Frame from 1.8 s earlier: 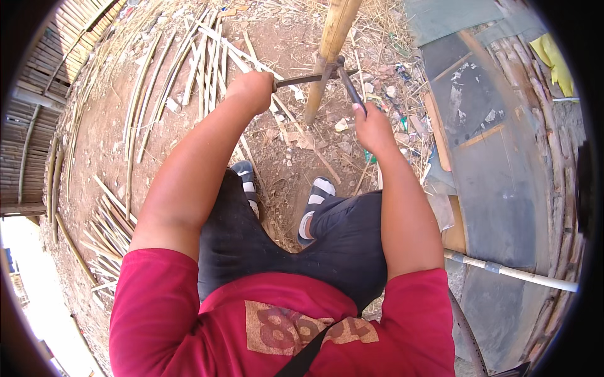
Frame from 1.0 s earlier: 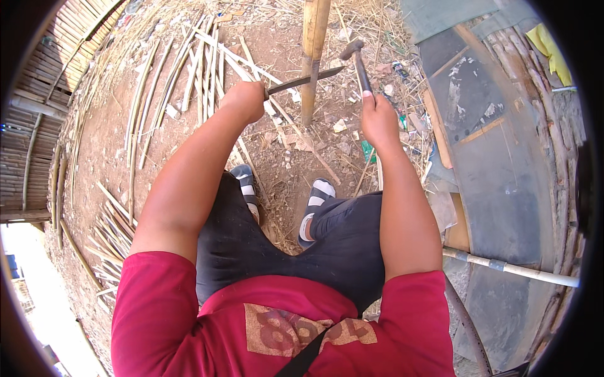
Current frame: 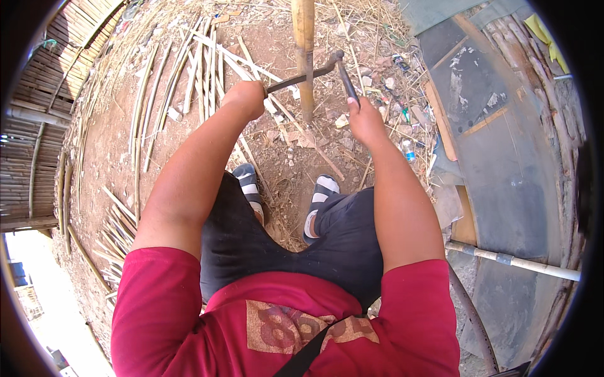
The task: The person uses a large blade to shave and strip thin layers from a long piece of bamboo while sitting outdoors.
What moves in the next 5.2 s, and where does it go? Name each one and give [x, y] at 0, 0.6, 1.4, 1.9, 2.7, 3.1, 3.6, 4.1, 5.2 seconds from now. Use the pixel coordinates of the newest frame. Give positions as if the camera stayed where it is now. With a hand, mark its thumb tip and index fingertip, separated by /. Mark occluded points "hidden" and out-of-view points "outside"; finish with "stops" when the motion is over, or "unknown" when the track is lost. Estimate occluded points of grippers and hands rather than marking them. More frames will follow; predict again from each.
metal hammer: [344, 77] [354, 47] [354, 45] [345, 72] [345, 81] [365, 42] [374, 35] [367, 59] [362, 56]
machete with wooden handle: [293, 81] [291, 83] [289, 88] [294, 90] [295, 91] [292, 91] [292, 94] [294, 96] [292, 100]
wide bamboo strip with dark patches: [300, 45] [303, 50] [300, 54] [308, 56] [309, 57] [303, 59] [304, 59] [306, 59] [301, 64]
narrow bamboo strip: [310, 45] [313, 49] [310, 53] [317, 55] [319, 57] [313, 59] [316, 58] [316, 58] [311, 63]
left hand: [254, 105]/[259, 99] [254, 106]/[259, 100] [254, 109]/[257, 106] [259, 112]/[264, 106] [263, 111]/[264, 107] [261, 112]/[263, 108] [261, 116]/[264, 111] [263, 117]/[264, 112] [263, 120]/[264, 117]
right hand: [351, 98]/[357, 107] [354, 80]/[356, 88] [353, 76]/[353, 89] [353, 92]/[356, 104] [352, 97]/[357, 108] [362, 68]/[362, 79] [379, 57]/[378, 68] [365, 87]/[366, 98] [358, 85]/[360, 94]

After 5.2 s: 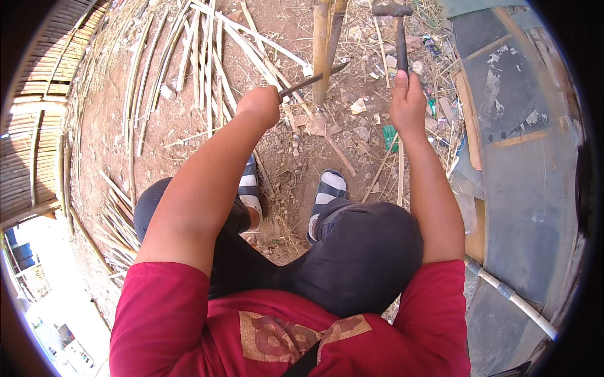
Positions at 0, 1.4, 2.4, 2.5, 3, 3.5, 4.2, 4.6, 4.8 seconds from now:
metal hammer: [400, 40] [350, 84] [377, 66] [352, 88] [370, 80] [370, 71] [368, 76] [367, 80] [343, 118]
machete with wooden handle: [306, 83] [304, 92] [306, 94] [307, 94] [306, 96] [306, 98] [305, 100] [306, 104] [306, 106]
wide bamboo strip with dark patches: [320, 40] [315, 42] [330, 48] [335, 43] [333, 46] stops
narrow bamboo strip: [333, 40] [330, 43] [346, 48] [353, 44] [351, 45] stops
left hand: [269, 106]/[271, 102] [270, 114]/[273, 110] [279, 112]/[279, 109] [279, 111]/[279, 108] [279, 116]/[280, 114] [278, 117]/[278, 113] [279, 119]/[278, 116] [279, 122]/[280, 118] [279, 124]/[280, 120]
right hand: [392, 77]/[392, 87] [362, 101]/[368, 110] [373, 93]/[374, 104] [361, 103]/[366, 113] [373, 98]/[376, 109] [372, 93]/[371, 105] [373, 95]/[373, 109] [367, 99]/[369, 111] [353, 128]/[362, 135]

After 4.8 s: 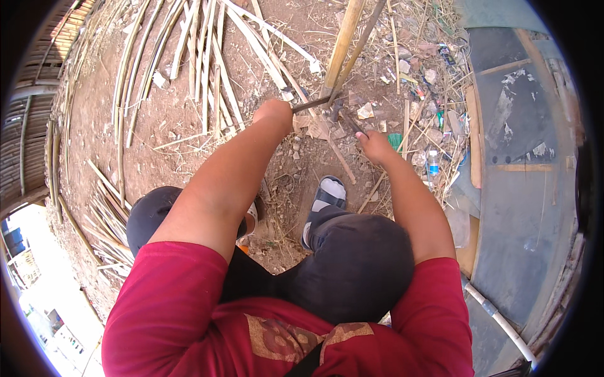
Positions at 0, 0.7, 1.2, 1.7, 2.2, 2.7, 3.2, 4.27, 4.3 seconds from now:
metal hammer: [348, 120] [370, 97] [370, 106] [413, 171] [413, 178] [413, 189] stops
machete with wooden handle: [311, 105] [307, 117] [304, 120] [329, 95] [384, 113] [384, 170] [371, 118] [360, 101] [363, 103]
wide bamboo strip with dark patches: [343, 43] [369, 60] [367, 61] [367, 61] [367, 61] [367, 61] [367, 63] [346, 47] [347, 48]
narrow bamboo strip: [361, 43] [397, 61] [390, 75] stops
left hand: [280, 122]/[281, 117] [276, 136]/[276, 130] [271, 141]/[272, 135] [305, 128]/[297, 123] [392, 136]/[379, 142] [313, 136]/[297, 127] [307, 140]/[294, 129] [288, 117]/[272, 97] [287, 119]/[270, 99]
right hand: [358, 132]/[366, 139] [369, 115]/[367, 127] [376, 122]/[371, 134] [407, 188]/[413, 189] [381, 155]/[370, 153] [381, 180]/[382, 181] [386, 150]/[380, 156] [384, 132]/[376, 142] [385, 133]/[376, 142]

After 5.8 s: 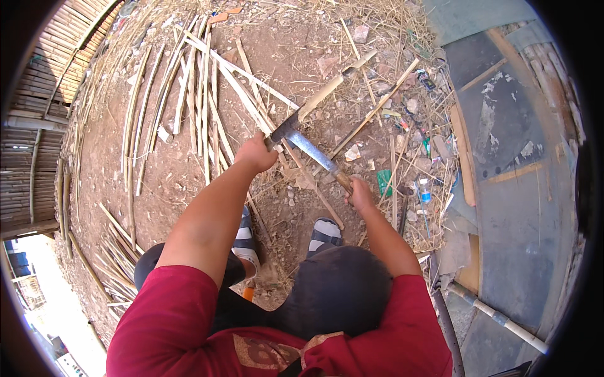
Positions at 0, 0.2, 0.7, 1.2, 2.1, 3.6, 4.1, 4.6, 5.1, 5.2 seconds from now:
machete with wooden handle: [317, 156] [324, 165] [464, 108] [505, 71] [546, 122] [479, 124] [494, 120] [482, 69] [210, 105] [190, 138]
wide bamboo strip with dark patches: [321, 96] [299, 93] [210, 74] [109, 201] [344, 140] [302, 120] [327, 115] [238, 39] [247, 85] [244, 75]
left hand: [272, 152]/[260, 137] [243, 141]/[233, 119] [127, 208]/[112, 166] [131, 288]/[105, 252] [148, 245]/[127, 205] [122, 235]/[107, 206] [151, 211]/[134, 188] [154, 176]/[137, 165] [170, 192]/[156, 186] [168, 193]/[153, 188]
right hand: [352, 179]/[346, 184] [354, 191]/[350, 197] [461, 194]/[455, 179] [424, 117]/[427, 113] [490, 127]/[482, 126] [451, 102]/[449, 107] [467, 103]/[457, 101] [439, 119]/[439, 110] [306, 181]/[309, 147] [293, 189]/[293, 154]

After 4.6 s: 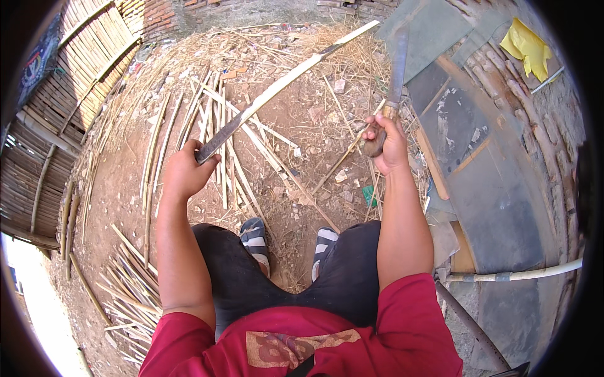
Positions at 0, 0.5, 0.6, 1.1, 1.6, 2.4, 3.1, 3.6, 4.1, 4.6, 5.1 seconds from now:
machete with wooden handle: [396, 83] [261, 117] [248, 133] [251, 126] [269, 110] [282, 102] [263, 118] [243, 140] [257, 119] [270, 108] [291, 96]
wide bamboo strip with dark patches: [283, 83] [291, 102] [291, 97] [293, 90] [296, 95] [299, 99] [292, 102] [276, 118] [262, 133] [255, 129] [250, 131]
left hand: [217, 157]/[201, 152] [223, 172]/[209, 172] [222, 172]/[208, 172] [221, 168]/[209, 167] [223, 173]/[214, 165] [220, 174]/[212, 164] [198, 187]/[192, 178] [175, 220]/[169, 210] [168, 230]/[162, 220] [158, 237]/[153, 228] [151, 240]/[144, 229]
right hand: [378, 115]/[380, 112] [313, 157]/[313, 140] [307, 161]/[306, 141] [310, 147]/[316, 136] [317, 143]/[322, 135] [323, 137]/[328, 129] [318, 143]/[322, 134] [308, 149]/[310, 138] [317, 145]/[319, 133] [323, 139]/[324, 126] [331, 137]/[333, 122]

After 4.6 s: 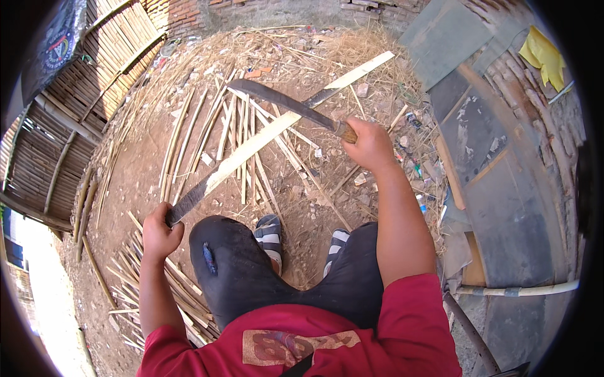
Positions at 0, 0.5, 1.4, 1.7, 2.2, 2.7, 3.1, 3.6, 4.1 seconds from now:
machete with wooden handle: [294, 107] [315, 96] [340, 85] [271, 126] [278, 124] [293, 110] [291, 112] [296, 110] [337, 65]
wide bamboo strip with dark patches: [278, 126] [274, 128] [275, 129] [283, 130] [275, 140] [280, 136] [275, 131] [277, 129] [284, 117]
left hand: [175, 224]/[171, 214] [167, 226]/[162, 215] [172, 224]/[166, 214] [178, 223]/[172, 213] [164, 228]/[159, 217] [172, 232]/[167, 221] [169, 234]/[167, 229] [172, 231]/[170, 225] [178, 223]/[174, 210]
right hand: [345, 139]/[347, 127] [353, 138]/[356, 123] [359, 134]/[363, 123] [334, 152]/[332, 137] [341, 150]/[338, 135] [347, 144]/[348, 133] [345, 152]/[342, 137] [347, 150]/[345, 139] [334, 131]/[338, 129]

